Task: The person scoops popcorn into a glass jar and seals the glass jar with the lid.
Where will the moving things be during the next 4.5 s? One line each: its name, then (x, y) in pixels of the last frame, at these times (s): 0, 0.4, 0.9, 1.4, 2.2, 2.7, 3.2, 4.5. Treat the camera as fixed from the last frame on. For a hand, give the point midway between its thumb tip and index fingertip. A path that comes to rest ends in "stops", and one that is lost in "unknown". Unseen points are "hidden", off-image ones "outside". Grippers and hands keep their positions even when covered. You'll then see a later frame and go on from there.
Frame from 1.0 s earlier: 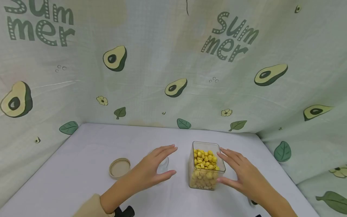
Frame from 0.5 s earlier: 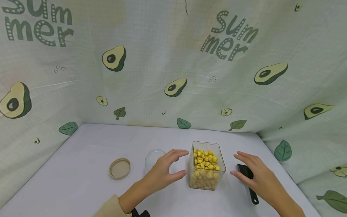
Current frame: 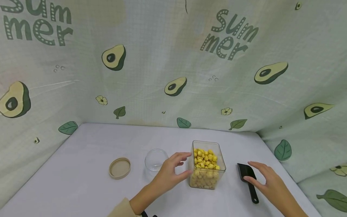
black plastic scoop: (248, 180) (248, 180) (249, 179) (248, 179) (248, 179) (248, 178) (247, 173) (237, 152)
right hand: (250, 174) (254, 180) (256, 184) (256, 189) (255, 198) (256, 197) (259, 190) (257, 161)

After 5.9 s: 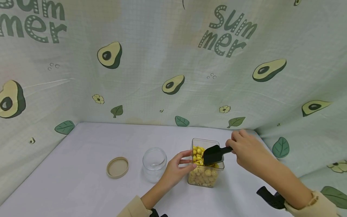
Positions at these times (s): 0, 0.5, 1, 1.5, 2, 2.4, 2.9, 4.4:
black plastic scoop: (217, 154) (214, 155) (214, 155) (212, 158) (210, 160) (210, 160) (211, 160) (214, 158)
right hand: (235, 151) (232, 153) (231, 150) (227, 158) (222, 163) (223, 163) (225, 162) (229, 163)

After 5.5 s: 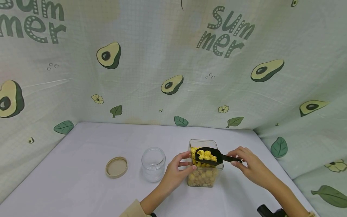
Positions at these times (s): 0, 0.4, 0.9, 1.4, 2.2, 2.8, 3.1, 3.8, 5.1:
black plastic scoop: (215, 157) (215, 157) (218, 156) (217, 156) (214, 153) (209, 151) (206, 149) (191, 149) (168, 150)
scoopful of yellow popcorn: (207, 156) (206, 156) (209, 154) (208, 154) (205, 151) (200, 149) (197, 148) (182, 149) (162, 153)
left hand: (195, 161) (195, 161) (195, 161) (191, 159) (158, 154) (146, 158) (146, 162) stops
right hand: (231, 162) (231, 162) (235, 162) (234, 161) (231, 158) (226, 156) (222, 154) (206, 152) (184, 148)

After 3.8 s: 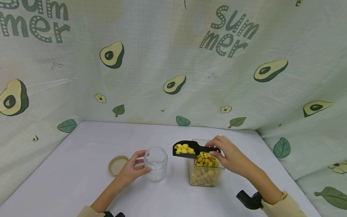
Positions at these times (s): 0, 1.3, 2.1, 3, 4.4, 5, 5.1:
black plastic scoop: (193, 149) (171, 149) (169, 150) (170, 150) (189, 145) (203, 146) (204, 146)
scoopful of yellow popcorn: (184, 149) (164, 152) (158, 171) stops
right hand: (209, 152) (187, 148) (184, 146) (186, 148) (206, 148) (220, 150) (222, 151)

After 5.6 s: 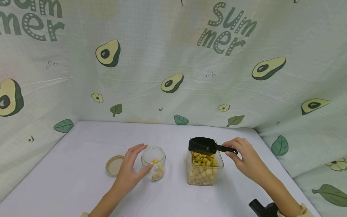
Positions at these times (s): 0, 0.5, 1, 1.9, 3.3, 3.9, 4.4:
black plastic scoop: (209, 146) (211, 147) (215, 147) (218, 147) (217, 150) (216, 154) (216, 156)
left hand: (150, 158) (178, 162) (192, 163) (195, 161) stops
right hand: (227, 152) (230, 152) (233, 153) (237, 152) (230, 145) (224, 146) (221, 149)

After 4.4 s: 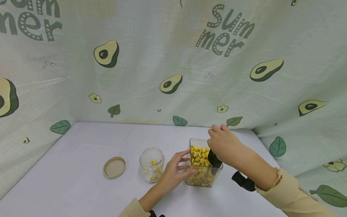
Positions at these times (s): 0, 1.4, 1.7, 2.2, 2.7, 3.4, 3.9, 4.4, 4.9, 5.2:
black plastic scoop: (215, 157) (213, 156) (214, 156) (211, 161) (212, 161) (212, 156) (210, 161) stops
right hand: (220, 150) (225, 150) (224, 152) (225, 160) (226, 160) (228, 159) (222, 162) (217, 164) stops

